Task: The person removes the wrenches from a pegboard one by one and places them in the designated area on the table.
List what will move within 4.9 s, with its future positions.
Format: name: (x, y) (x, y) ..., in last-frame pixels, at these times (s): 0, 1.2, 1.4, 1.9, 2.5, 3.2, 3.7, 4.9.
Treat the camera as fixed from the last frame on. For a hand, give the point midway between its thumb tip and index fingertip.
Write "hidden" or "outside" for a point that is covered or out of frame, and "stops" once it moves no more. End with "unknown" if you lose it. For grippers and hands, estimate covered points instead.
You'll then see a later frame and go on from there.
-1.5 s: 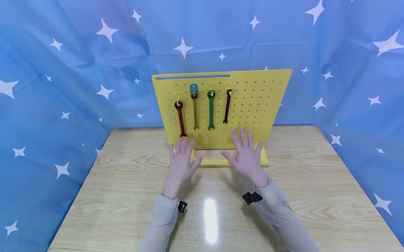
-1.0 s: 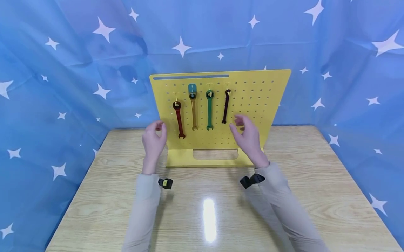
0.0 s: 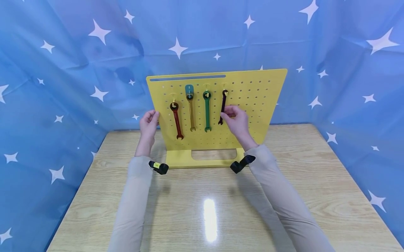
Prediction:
small purple wrench: (223, 107) (224, 113) (224, 114) (224, 116) (224, 114) (238, 124) (246, 135) (276, 159)
right hand: (227, 112) (227, 117) (227, 118) (227, 117) (228, 115) (241, 128) (250, 138) (281, 162)

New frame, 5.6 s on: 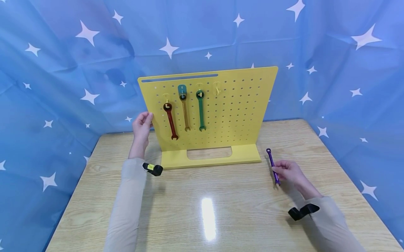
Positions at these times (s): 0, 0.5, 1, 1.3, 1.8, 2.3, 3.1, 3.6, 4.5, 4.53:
right hand: (278, 169) (277, 172) (279, 175) (281, 176) (278, 165) (262, 151) (240, 139) (227, 131) (209, 113) (209, 113)

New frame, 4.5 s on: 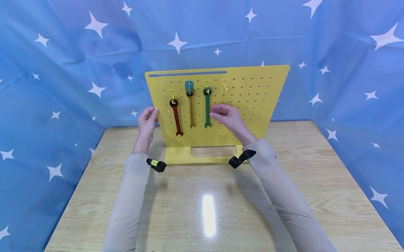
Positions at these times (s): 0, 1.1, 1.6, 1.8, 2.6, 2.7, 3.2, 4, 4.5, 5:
teal green wrench: (208, 108) (209, 111) (210, 112) (209, 114) (211, 118) (211, 118) (210, 119) (210, 118) (215, 119) (226, 123)
right hand: (215, 111) (213, 113) (213, 114) (214, 115) (214, 119) (214, 119) (214, 119) (213, 119) (219, 120) (230, 123)

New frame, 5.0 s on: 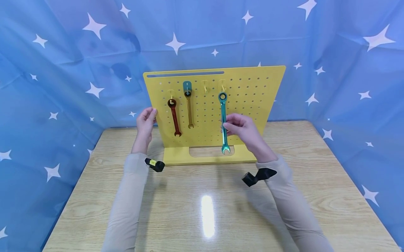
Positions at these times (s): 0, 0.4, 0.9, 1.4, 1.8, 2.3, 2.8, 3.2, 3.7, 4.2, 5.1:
teal green wrench: (224, 123) (231, 126) (242, 131) (251, 140) (260, 143) (271, 150) (278, 158) (282, 163) (283, 166) stops
right hand: (228, 123) (237, 127) (249, 133) (257, 142) (264, 146) (276, 152) (285, 160) (288, 163) (288, 166) (288, 168) (289, 170)

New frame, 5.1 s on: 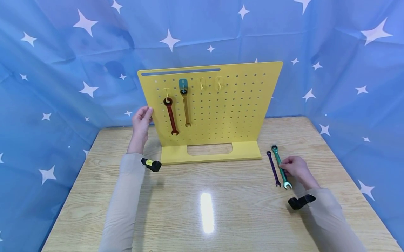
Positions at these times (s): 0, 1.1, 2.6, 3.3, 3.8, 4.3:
right hand: (287, 167) (276, 148) (246, 134) (231, 129) (221, 127) (208, 124)

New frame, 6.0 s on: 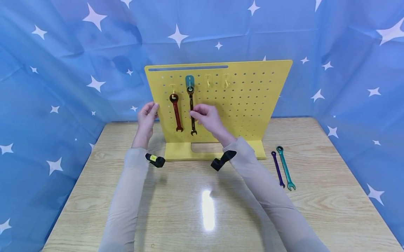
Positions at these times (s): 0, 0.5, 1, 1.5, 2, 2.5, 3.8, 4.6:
gold wrench: (192, 111) (192, 114) (192, 112) (197, 113) (208, 115) (221, 119) (259, 133) (288, 143)
right hand: (195, 113) (196, 115) (195, 112) (199, 113) (210, 116) (224, 121) (263, 134) (290, 143)

